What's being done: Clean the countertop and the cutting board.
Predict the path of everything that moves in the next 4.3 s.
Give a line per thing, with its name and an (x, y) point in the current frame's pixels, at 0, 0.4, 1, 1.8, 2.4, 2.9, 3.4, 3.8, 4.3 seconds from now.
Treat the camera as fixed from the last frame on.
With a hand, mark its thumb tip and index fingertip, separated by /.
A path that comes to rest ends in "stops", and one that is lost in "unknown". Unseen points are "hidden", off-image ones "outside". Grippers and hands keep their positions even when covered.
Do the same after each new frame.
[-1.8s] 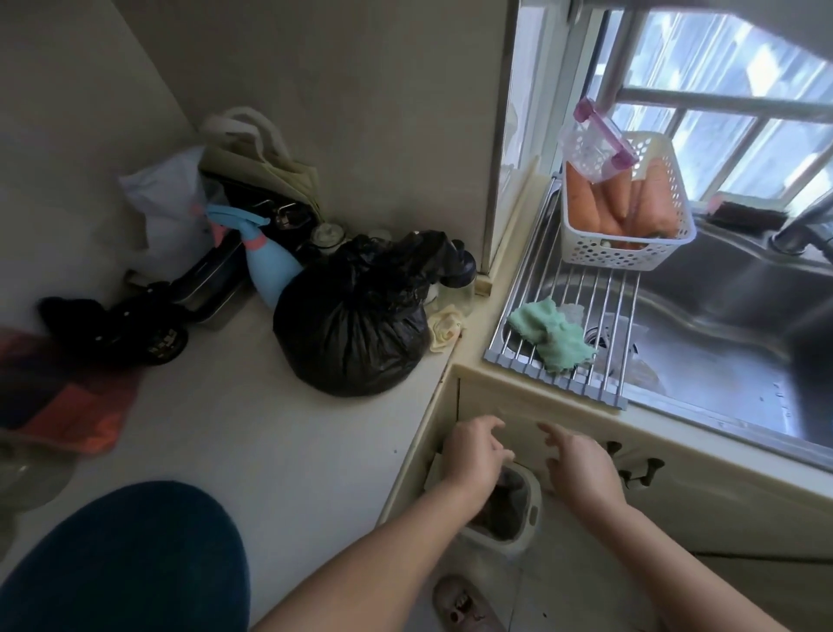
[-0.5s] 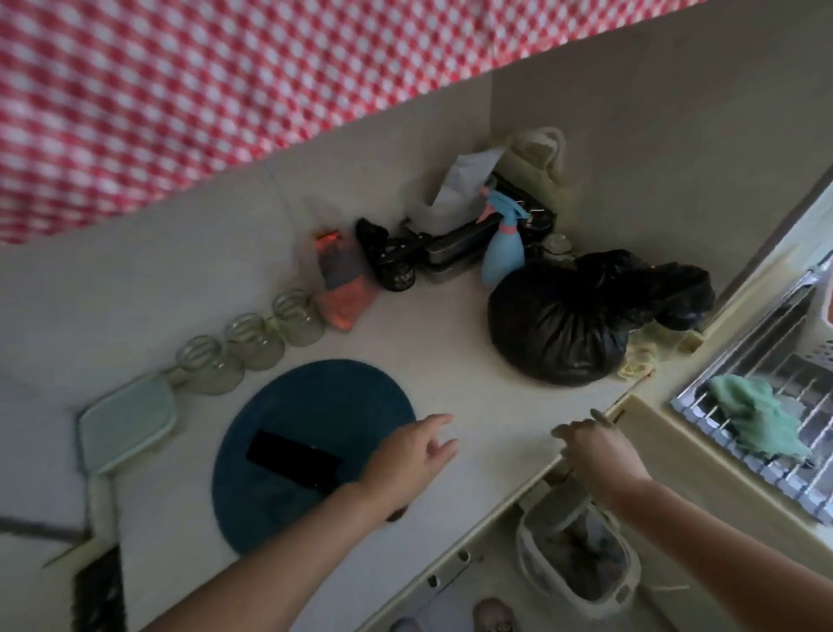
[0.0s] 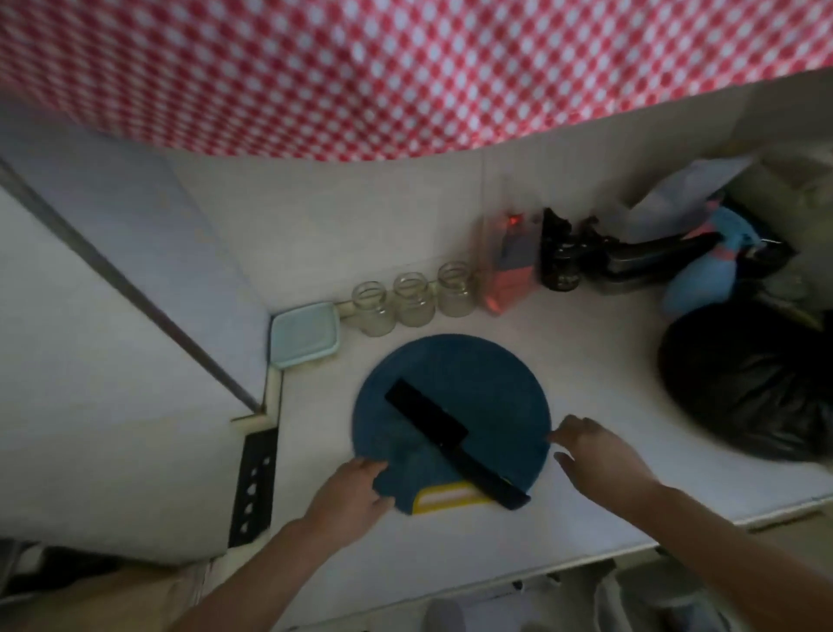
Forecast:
green cleaning cloth: outside outside outside outside (826, 449) (593, 434) (674, 449) (606, 324) (543, 390)
left hand: (396, 489)/(394, 449) (391, 502)/(390, 463) (544, 434)/(548, 399) (714, 502)/(723, 466) (624, 439)/(629, 395) (554, 434)/(560, 394) (532, 435)/(540, 394) (530, 421)/(542, 386) (399, 408)/(395, 387)
right hand: (558, 445)/(537, 422) (527, 454)/(502, 427) (601, 402)/(614, 399) outside (828, 487)/outside (601, 476)/(579, 445) (690, 493)/(681, 453) (594, 340)/(613, 330) (570, 414)/(547, 391)

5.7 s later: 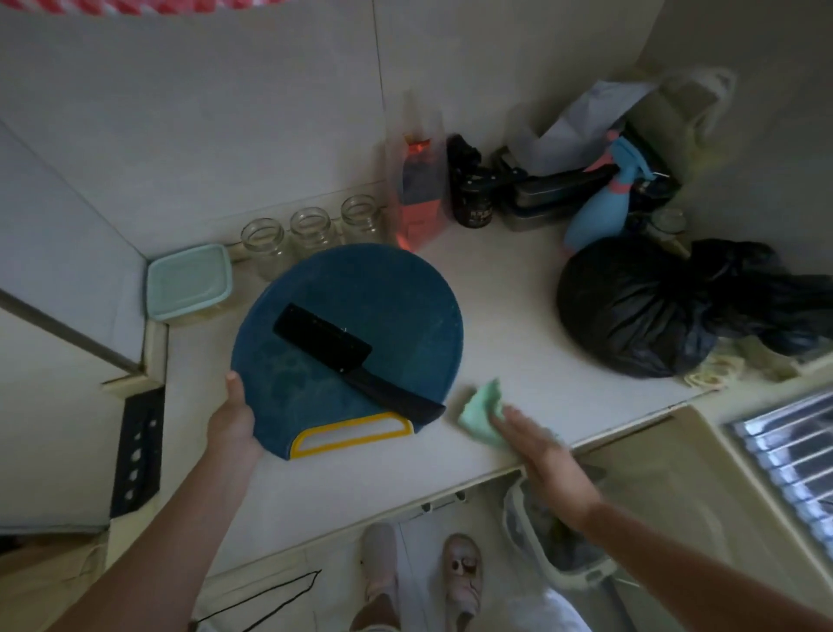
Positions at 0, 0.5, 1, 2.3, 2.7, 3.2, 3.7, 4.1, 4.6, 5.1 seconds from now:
green cleaning cloth: (485, 414) (510, 328) (390, 274) (368, 301) (261, 431) (448, 526) (440, 444) (582, 487) (574, 488) (570, 486)
round blue cutting board with yellow handle: (348, 348) (277, 341) (241, 324) (236, 254) (225, 260) (239, 292) (290, 313) (377, 354) (414, 356) (411, 359)
black kitchen cleaver: (353, 364) (284, 355) (245, 343) (250, 260) (238, 264) (253, 291) (301, 314) (391, 364) (429, 362) (426, 365)
left hand: (238, 362)/(269, 377) (151, 368)/(190, 362) (108, 364)/(151, 364) (93, 298)/(138, 302) (75, 312)/(126, 309) (92, 348)/(136, 340) (151, 358)/(194, 356) (262, 369)/(300, 376) (320, 364)/(341, 374) (320, 386)/(317, 410)
right hand: (526, 454)/(488, 413) (523, 368)/(523, 327) (407, 291)/(402, 270) (394, 341)/(377, 301) (327, 419)/(287, 425) (455, 486)/(439, 527) (464, 410)/(440, 433) (578, 472)/(569, 462) (571, 472)/(566, 465) (554, 432)/(552, 441)

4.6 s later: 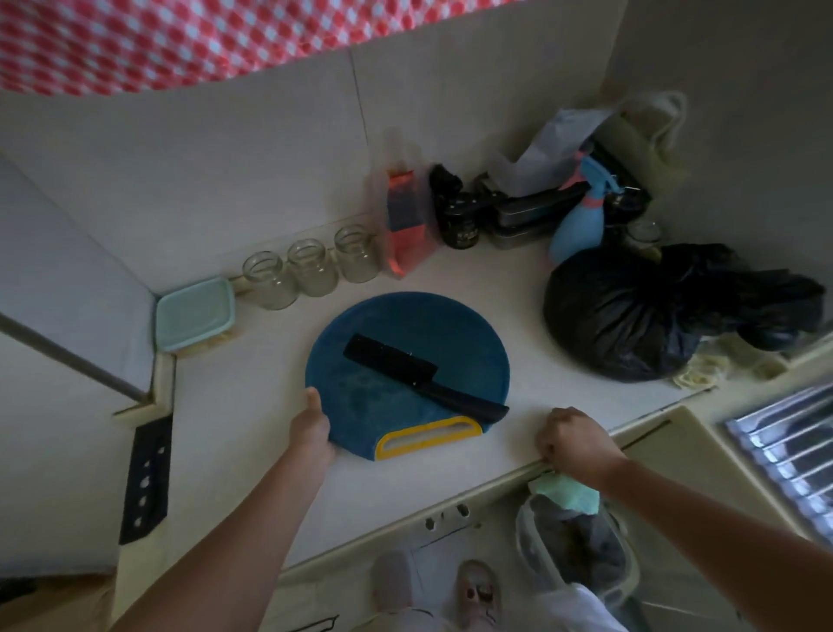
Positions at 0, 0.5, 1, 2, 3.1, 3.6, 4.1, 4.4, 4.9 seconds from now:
green cleaning cloth: (566, 493) (559, 484) (545, 397) (650, 410) (757, 444) (820, 371) (821, 477) stops
left hand: (316, 383)/(337, 393) (317, 405)/(315, 429) (534, 387)/(526, 386) (698, 378)/(693, 384) (611, 432)/(611, 395) (622, 430)/(598, 423) (622, 429)/(612, 404) (583, 400)/(589, 383) (428, 387)/(405, 408)
right hand: (567, 479)/(560, 472) (546, 439)/(546, 449) (598, 398)/(582, 381) (683, 416)/(709, 387) (826, 440)/(824, 436) outside outside (713, 388)/(722, 357) (680, 393)/(680, 390)

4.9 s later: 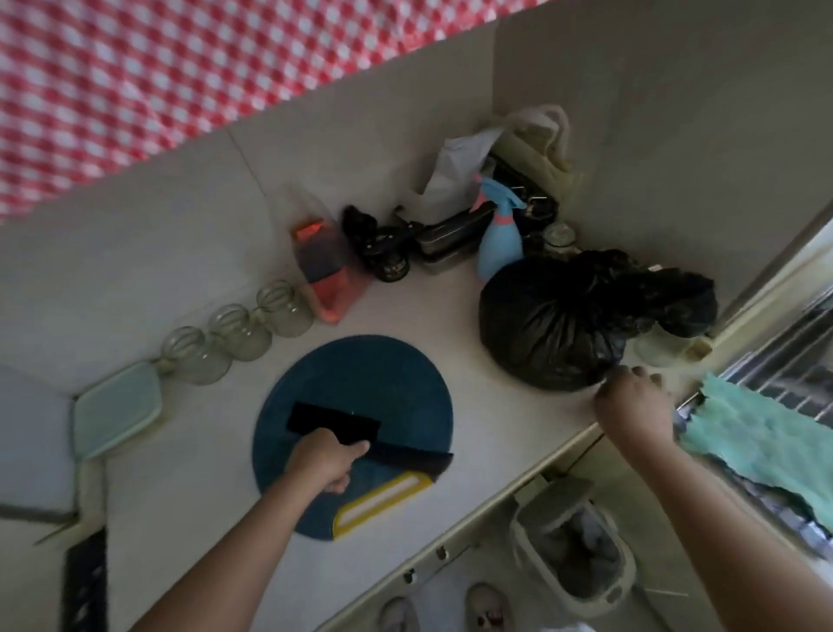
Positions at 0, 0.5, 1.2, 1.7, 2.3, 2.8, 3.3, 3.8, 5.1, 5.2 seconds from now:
round blue cutting board with yellow handle: (353, 433) (353, 433) (344, 428) (311, 433) (495, 475) (567, 509) (577, 476) (590, 484) (613, 454) (597, 449)
black kitchen cleaver: (368, 437) (367, 436) (422, 367) (456, 359) (454, 343) stops
crumpled cream paper towel: hidden hidden hidden hidden (483, 366) (630, 403) (650, 432) (693, 511) (602, 431) (677, 463)
left hand: (370, 441)/(349, 470) (320, 460)/(296, 434) (252, 410)/(264, 440) (220, 392)/(248, 412) (437, 346)/(444, 381) (549, 384)/(503, 422) (571, 364)/(514, 394) (551, 354)/(500, 397) (540, 338)/(538, 390) (531, 329)/(525, 385)
right hand: (616, 394)/(617, 389) (383, 468)/(398, 437) (431, 395)/(448, 393) (450, 380)/(476, 368) (488, 340)/(487, 342) (650, 388)/(648, 394) (671, 403)/(680, 416) (739, 508)/(722, 517) (627, 408)/(634, 432) (707, 455)/(703, 476)

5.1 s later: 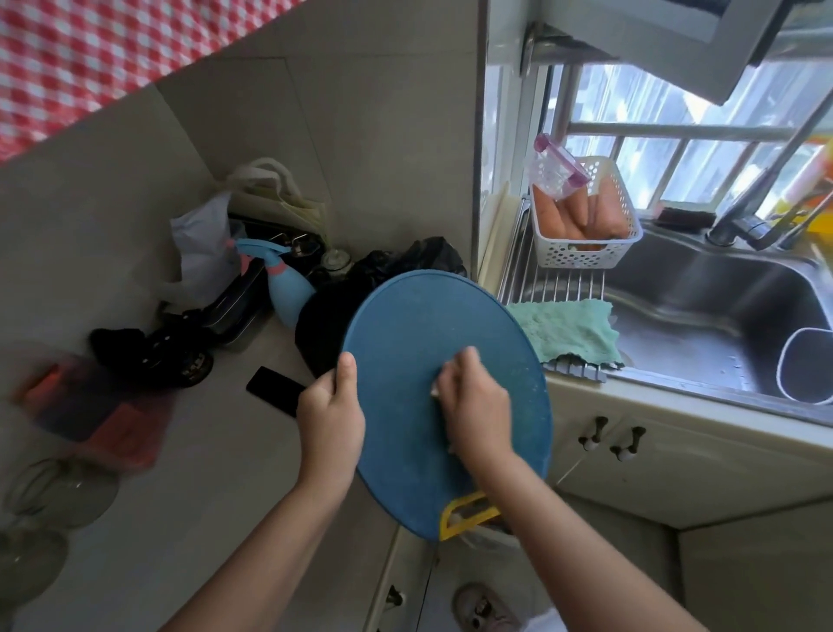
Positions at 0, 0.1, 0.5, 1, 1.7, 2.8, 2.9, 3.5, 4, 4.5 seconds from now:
round blue cutting board with yellow handle: (445, 404) (433, 408) (429, 393) (431, 382) (422, 393) (432, 410) (431, 406) (428, 406) (443, 411) (457, 408)
crumpled cream paper towel: (437, 392) (499, 380) (547, 387) (383, 467) (490, 358) (424, 393) (406, 423) (452, 351) (545, 393) (526, 371)
left hand: (346, 351)/(368, 393) (336, 348)/(355, 396) (349, 351)/(370, 364) (352, 371)/(378, 375) (356, 367)/(374, 368) (362, 371)/(381, 377) (363, 369)/(385, 375) (366, 372)/(389, 378) (387, 373)/(413, 374) (405, 400)/(429, 396)
right hand: (443, 363)/(457, 378) (510, 362)/(517, 377) (555, 363)/(545, 385) (382, 431)/(407, 453) (503, 310)/(504, 346) (417, 405)/(427, 412) (398, 444)/(400, 439) (456, 377)/(447, 363) (549, 383)/(544, 397) (526, 367)/(520, 377)

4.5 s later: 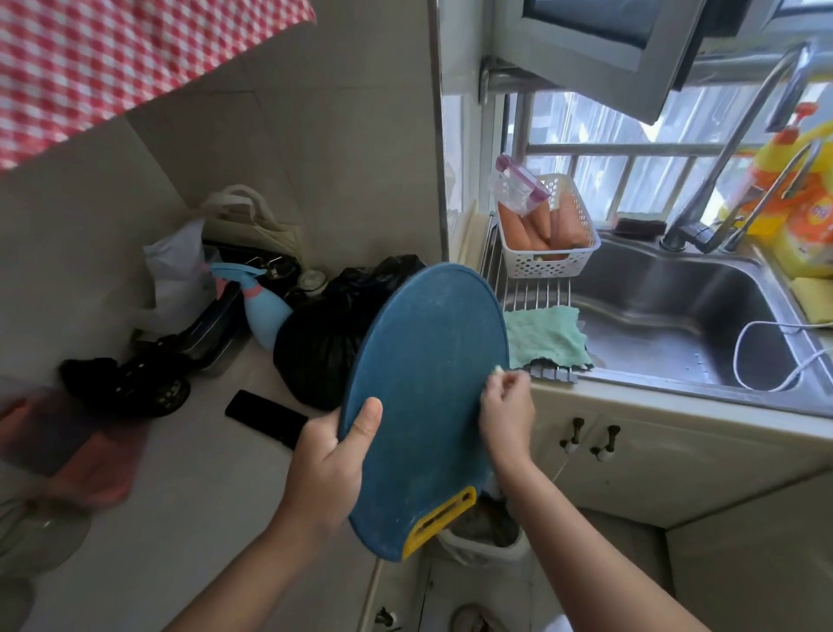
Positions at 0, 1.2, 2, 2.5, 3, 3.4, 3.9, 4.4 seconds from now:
round blue cutting board with yellow handle: (427, 409) (405, 376) (414, 372) (451, 377) (419, 385) (410, 386) (390, 388) (344, 413)
crumpled cream paper towel: (497, 375) (407, 455) (537, 407) (450, 396) (543, 422) (506, 421) (475, 434) (521, 396)
left hand: (376, 403)/(401, 400) (333, 338)/(355, 341) (345, 350)/(383, 328) (408, 412)/(420, 387) (370, 405)/(380, 379) (357, 394)/(368, 374) (329, 391)/(339, 372) (290, 422)/(295, 410)
right hand: (498, 372)/(493, 381) (418, 484)/(407, 482) (534, 412)/(528, 413) (443, 392)/(451, 392) (551, 409)/(547, 427) (508, 431)/(504, 431) (479, 451)/(472, 446) (516, 393)/(512, 382)

